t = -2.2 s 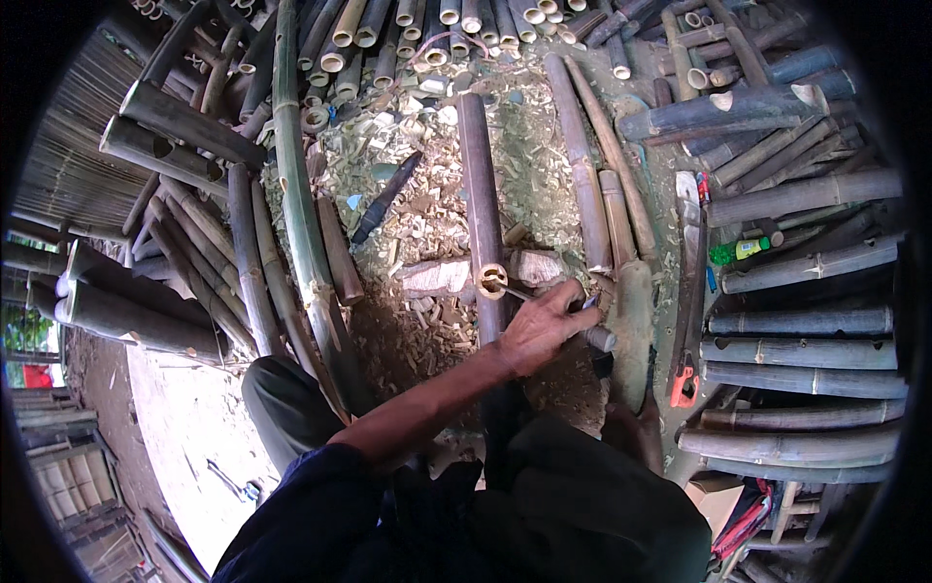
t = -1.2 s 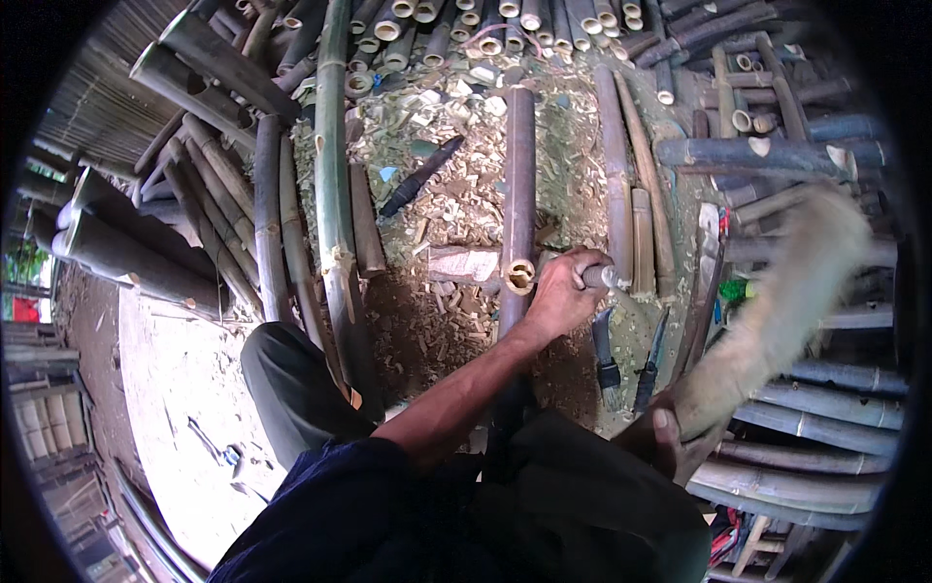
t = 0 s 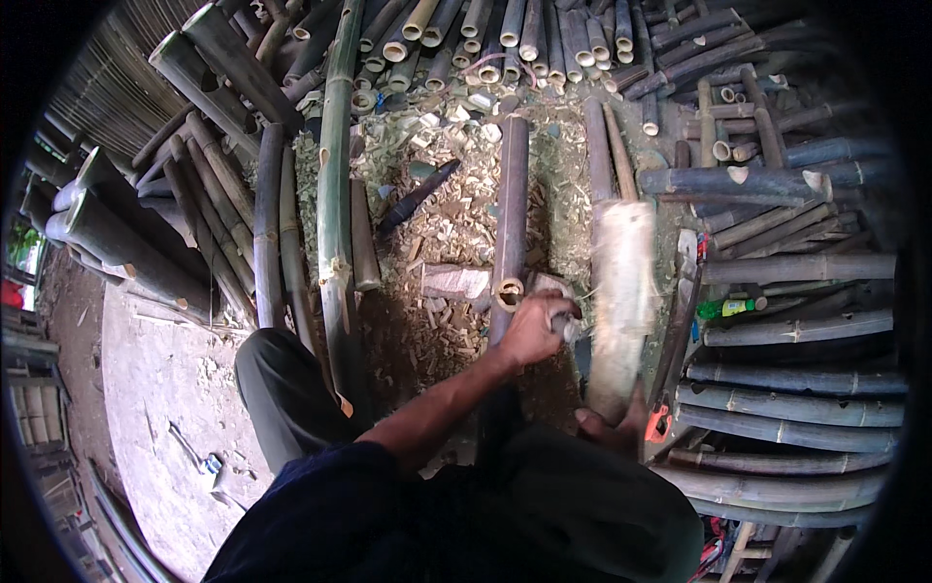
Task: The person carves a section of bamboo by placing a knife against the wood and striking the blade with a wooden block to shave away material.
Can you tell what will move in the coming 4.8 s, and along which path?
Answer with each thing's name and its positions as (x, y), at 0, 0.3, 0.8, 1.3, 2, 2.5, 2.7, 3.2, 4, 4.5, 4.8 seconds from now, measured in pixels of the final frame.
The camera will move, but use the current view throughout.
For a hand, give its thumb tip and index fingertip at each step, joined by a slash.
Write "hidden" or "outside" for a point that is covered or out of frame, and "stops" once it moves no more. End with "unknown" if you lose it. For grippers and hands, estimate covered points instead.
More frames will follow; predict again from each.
wooden-handled chisel: (550, 316) (532, 243) (551, 335) (568, 267) (573, 301) (543, 315) (561, 337) (555, 330) (541, 334) (552, 293) (539, 351)
pale bamboo mallet: (620, 310) (664, 326) (646, 364) (669, 345) (626, 301) (605, 279) (671, 332) (673, 361) (744, 390) (648, 350) (630, 377)
left hand: (562, 330)/(575, 313) (545, 240)/(554, 235) (570, 369)/(578, 343) (593, 289)/(583, 284) (570, 327)/(564, 324) (548, 348)/(549, 334) (576, 366)/(586, 345) (568, 355)/(578, 337) (552, 362)/(555, 346) (581, 308)/(567, 303) (540, 385)/(561, 363)
right hand: (584, 414)/(618, 363) (614, 420)/(655, 382) (599, 438)/(619, 411) (605, 425)/(627, 394) (607, 393)/(637, 354) (595, 385)/(627, 343) (618, 409)/(652, 383) (592, 424)/(627, 406) (573, 417)/(610, 389) (589, 423)/(624, 390) (576, 446)/(612, 421)

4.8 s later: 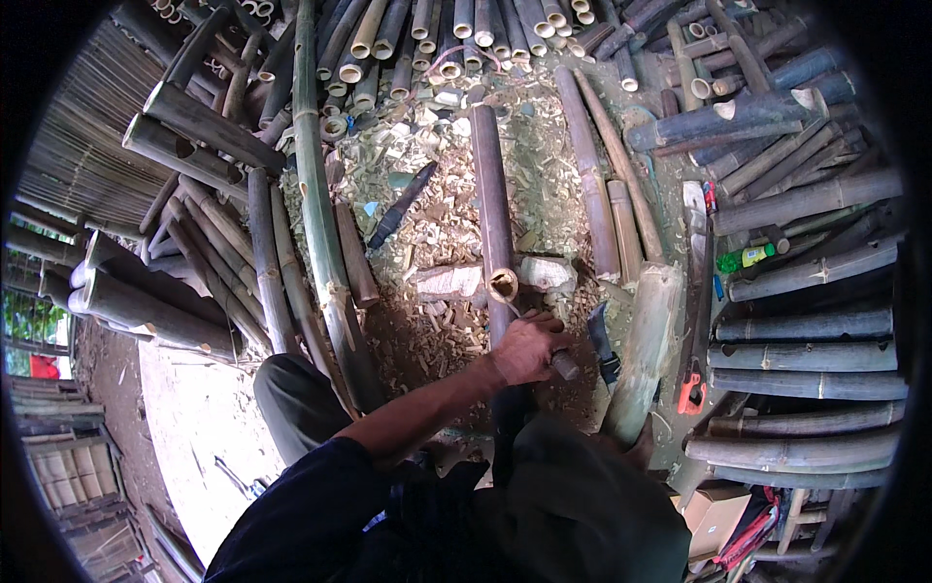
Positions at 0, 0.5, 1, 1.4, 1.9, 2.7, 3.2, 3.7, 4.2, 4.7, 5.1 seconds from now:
wooden-handled chisel: (543, 341) (529, 339) (551, 263) (544, 344) (540, 340) (551, 338) (538, 332) (534, 332) (551, 345) (543, 329) (542, 324)
pale bamboo mallet: (642, 354) (588, 340) (637, 313) (654, 347) (600, 336) (650, 325) (691, 320) (707, 332) (678, 318) (682, 327) (641, 320)
left hand: (550, 375)/(568, 350) (539, 373)/(559, 343) (579, 278)/(565, 276) (559, 378)/(569, 353) (550, 372)/(565, 344) (568, 366)/(574, 341) (550, 360)/(567, 333) (544, 354)/(561, 332) (566, 370)/(577, 352) (570, 351)/(564, 333) (560, 352)/(561, 329)
right hand: (592, 434)/(631, 403) (561, 410)/(605, 373) (574, 407)/(618, 366) (598, 436)/(636, 399) (576, 418)/(621, 382) (614, 416)/(646, 378) (605, 416)/(654, 375) (557, 394)/(602, 357) (610, 410)/(650, 376) (594, 414)/(629, 381) (556, 405)/(605, 368)

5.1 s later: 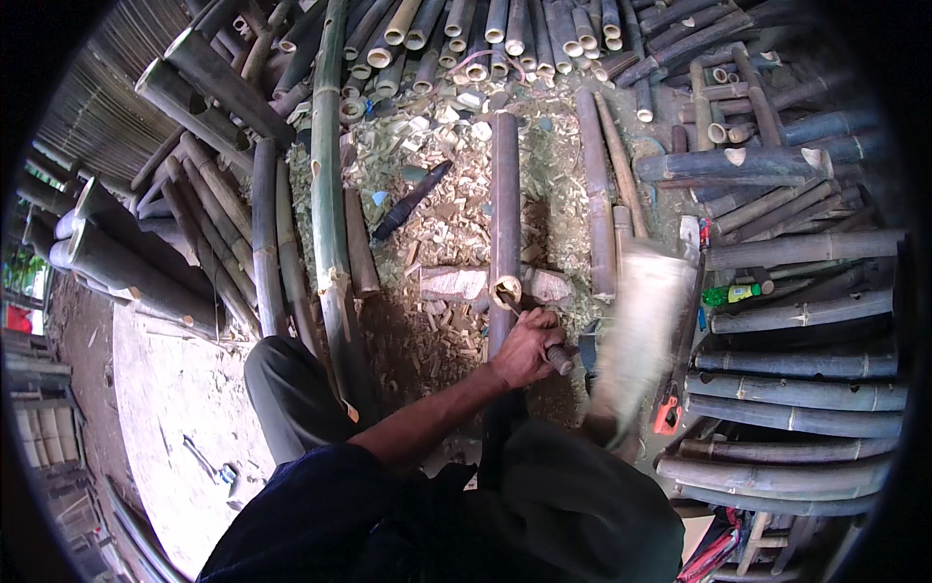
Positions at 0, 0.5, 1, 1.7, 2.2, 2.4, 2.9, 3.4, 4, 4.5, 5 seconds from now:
wooden-handled chisel: (542, 337) (516, 240) (549, 325) (550, 327) (450, 275) (450, 281) (473, 297) (475, 292) (478, 284) (466, 301) (469, 296)
pale bamboo mallet: (639, 343) (628, 321) (664, 338) (616, 332) (622, 335) (617, 269) (484, 257) (435, 237) (494, 184) (479, 208) (446, 221)
left hand: (556, 365)/(559, 343) (531, 231)/(526, 244) (580, 334)/(573, 323) (556, 346)/(559, 336) (434, 239)/(445, 243) (437, 256)/(444, 258) (501, 289)/(494, 271) (525, 287)/(522, 273) (499, 275)/(511, 260) (486, 286)/(499, 280) (491, 290)/(486, 279)
right hand: (552, 415)/(599, 384) (568, 404)/(608, 373) (600, 421)/(634, 387) (575, 407)/(604, 372) (592, 418)/(615, 383) (601, 382)/(637, 323) (550, 292)/(509, 230) (572, 316)/(545, 202) (582, 295)/(592, 199) (572, 312)/(581, 212) (553, 328)/(551, 217)

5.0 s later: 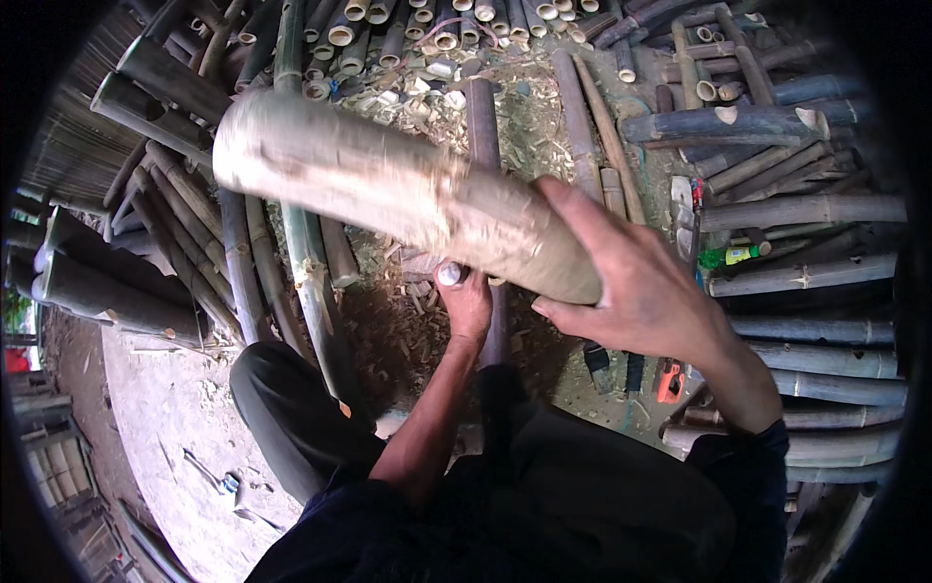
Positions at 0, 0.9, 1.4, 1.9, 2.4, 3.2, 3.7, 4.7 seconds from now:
wooden-handled chisel: (456, 274) (547, 283) (548, 276) (563, 259) (540, 268) (368, 285) (404, 302) (404, 302)
pale bamboo mallet: (422, 195) (597, 179) (592, 236) (662, 310) (606, 247) (563, 354) (547, 343) (547, 343)
curved knife with black-wrapped handle: (596, 359) (596, 359) (596, 359) (596, 359) (596, 359) (596, 359) (596, 359) (589, 336)
left hand: (479, 267)/(473, 255) (588, 290)/(570, 292) (576, 294)/(568, 277) (582, 282)/(569, 273) (550, 301)/(565, 282) (381, 272)/(368, 264) (519, 320)/(504, 310) (504, 332)/(487, 320)
right hand: (550, 307)/(541, 182) (611, 304)/(642, 237) (597, 345)/(625, 280) (619, 376)/(643, 353) (604, 357)/(640, 297) (560, 413)/(594, 396) (579, 401)/(613, 372) (582, 372)/(603, 339)

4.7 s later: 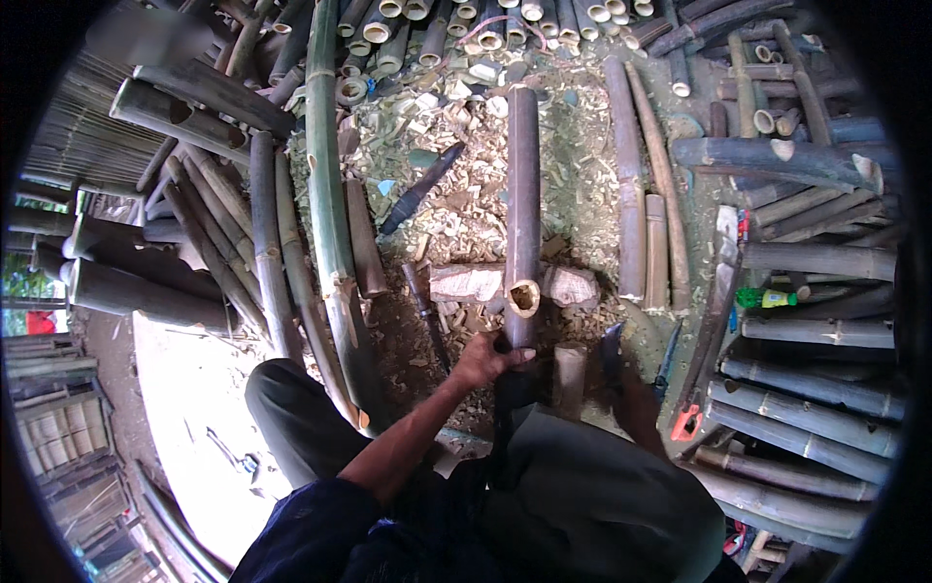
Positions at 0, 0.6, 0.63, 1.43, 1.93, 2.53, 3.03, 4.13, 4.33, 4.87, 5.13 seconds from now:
curved knife with black-wrapped handle: (613, 367) (584, 343) (569, 342) (586, 250) (568, 319) (565, 309) (513, 370) (471, 319) (479, 362) (474, 333) (532, 377)
left hand: (527, 357)/(513, 340) (622, 395)/(653, 366) (623, 391)/(655, 364) (576, 286)/(554, 219) (602, 340)/(613, 262) (600, 336)/(600, 276) (496, 421)/(485, 362) (438, 342)/(442, 316) (472, 399)/(467, 371) (449, 367)/(452, 344) (533, 403)/(509, 383)
right hand: (602, 400)/(627, 369) (592, 381)/(588, 371) (588, 378)/(583, 369) (562, 279)/(557, 268) (577, 330)/(574, 311) (571, 329)/(570, 316) (533, 344)/(510, 352) (515, 312)/(494, 314) (510, 326)/(496, 335) (517, 316)/(500, 322) (535, 334)/(525, 348)

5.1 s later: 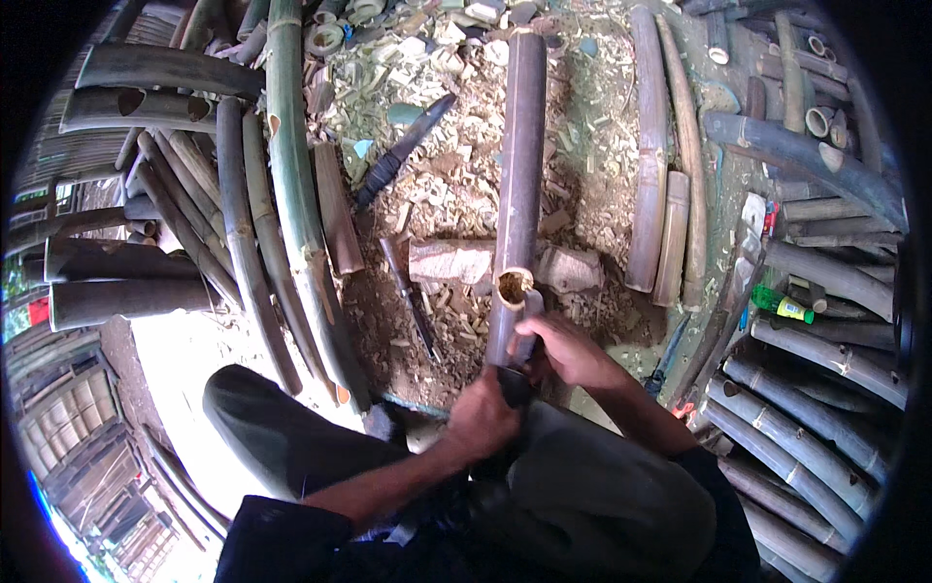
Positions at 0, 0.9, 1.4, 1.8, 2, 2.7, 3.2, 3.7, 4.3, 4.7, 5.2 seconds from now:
curved knife with black-wrapped handle: (515, 375) (514, 375) (439, 319) (443, 339) (468, 317) (442, 311) (495, 311) (476, 287) (507, 332) (527, 361) (570, 293)
left hand: (515, 401)/(491, 375) (525, 408)/(498, 374) (413, 342)/(404, 307) (438, 374)/(414, 355) (446, 352)/(422, 325) (410, 321)/(405, 305) (457, 321)/(453, 308) (439, 285)/(439, 272) (496, 295)/(488, 298) (503, 439)/(510, 408) (598, 318)/(655, 270)
right hand: (523, 327)/(511, 340) (523, 326)/(513, 347) (497, 300)/(473, 299) (478, 300)/(465, 306) (510, 287)/(489, 294) (494, 295)/(475, 292) (516, 288)/(498, 290) (511, 285)/(492, 279) (521, 279)/(502, 276) (520, 361)/(509, 349) (605, 301)/(606, 274)

